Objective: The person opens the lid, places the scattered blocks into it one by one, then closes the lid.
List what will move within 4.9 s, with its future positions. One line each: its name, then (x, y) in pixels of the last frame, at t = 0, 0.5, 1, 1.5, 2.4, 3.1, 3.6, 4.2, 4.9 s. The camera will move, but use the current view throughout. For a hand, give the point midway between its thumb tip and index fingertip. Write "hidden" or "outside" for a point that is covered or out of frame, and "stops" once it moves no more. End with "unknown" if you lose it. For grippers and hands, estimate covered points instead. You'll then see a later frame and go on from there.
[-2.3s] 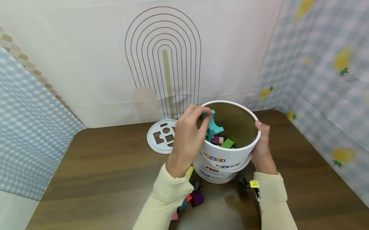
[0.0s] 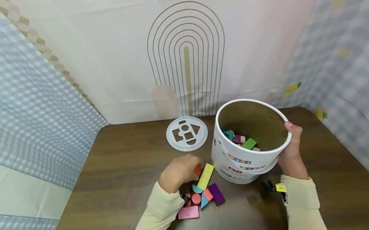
orange cylinder block: (197, 170) (197, 170) (193, 152) (227, 107) hidden hidden hidden hidden hidden
long yellow block: (205, 176) (205, 176) (205, 176) (205, 176) (205, 176) (205, 176) (205, 176) (206, 174) (211, 170)
left hand: (200, 174) (196, 174) (197, 156) (233, 110) (237, 135) (242, 122) (219, 137) (208, 164) (212, 173)

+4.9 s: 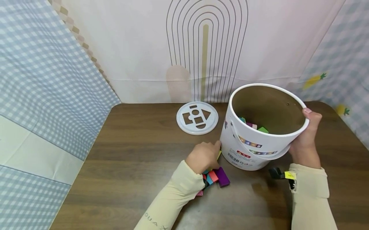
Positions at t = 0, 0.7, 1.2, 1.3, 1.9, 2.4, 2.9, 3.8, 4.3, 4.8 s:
long yellow block: (218, 156) (212, 114) (222, 109) (229, 106) (277, 95) (266, 114) hidden hidden hidden hidden
left hand: (219, 158) (213, 114) (228, 101) (234, 96) (282, 89) (265, 116) (253, 127) (276, 105) (238, 119) (225, 169)

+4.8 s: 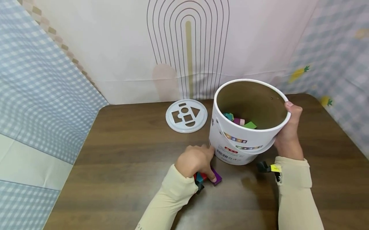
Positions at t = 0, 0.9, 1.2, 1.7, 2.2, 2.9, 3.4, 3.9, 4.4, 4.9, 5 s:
purple triangular block: (216, 178) hidden hidden (225, 170) (234, 148) (249, 110) (249, 120) hidden hidden hidden hidden
left hand: (215, 166) (219, 181) (218, 178) (227, 175) (237, 146) (249, 105) (249, 121) (238, 126) (258, 104) (241, 112) (231, 118)

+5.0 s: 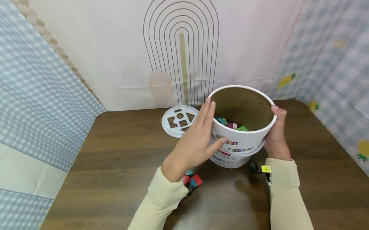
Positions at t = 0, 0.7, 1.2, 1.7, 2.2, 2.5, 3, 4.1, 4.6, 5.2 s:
teal half-round block: (189, 173) hidden hidden (195, 150) (218, 114) (244, 108) (248, 118) hidden hidden hidden
left hand: (221, 121) (192, 171) (193, 171) (197, 153) (219, 115) (240, 109) (246, 122) (249, 119) (243, 120) (210, 136)

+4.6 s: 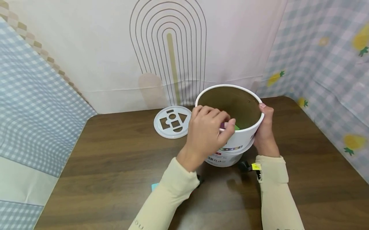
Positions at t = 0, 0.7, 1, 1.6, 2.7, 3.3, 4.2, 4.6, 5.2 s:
red cube block: (192, 183) (192, 183) (192, 183) (193, 178) (191, 170) (214, 108) hidden hidden hidden
left hand: (231, 119) (200, 136) (191, 166) (194, 182) (195, 175) (218, 111) (217, 127) (221, 123) (217, 109)

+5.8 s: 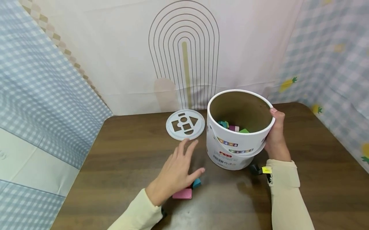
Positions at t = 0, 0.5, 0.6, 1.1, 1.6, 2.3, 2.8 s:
blue triangular block: (197, 183) (197, 183) (197, 183) (200, 180) (208, 168) (253, 120) hidden
left hand: (202, 154) (197, 176) (196, 176) (204, 178) (208, 169) (250, 121) (246, 136)

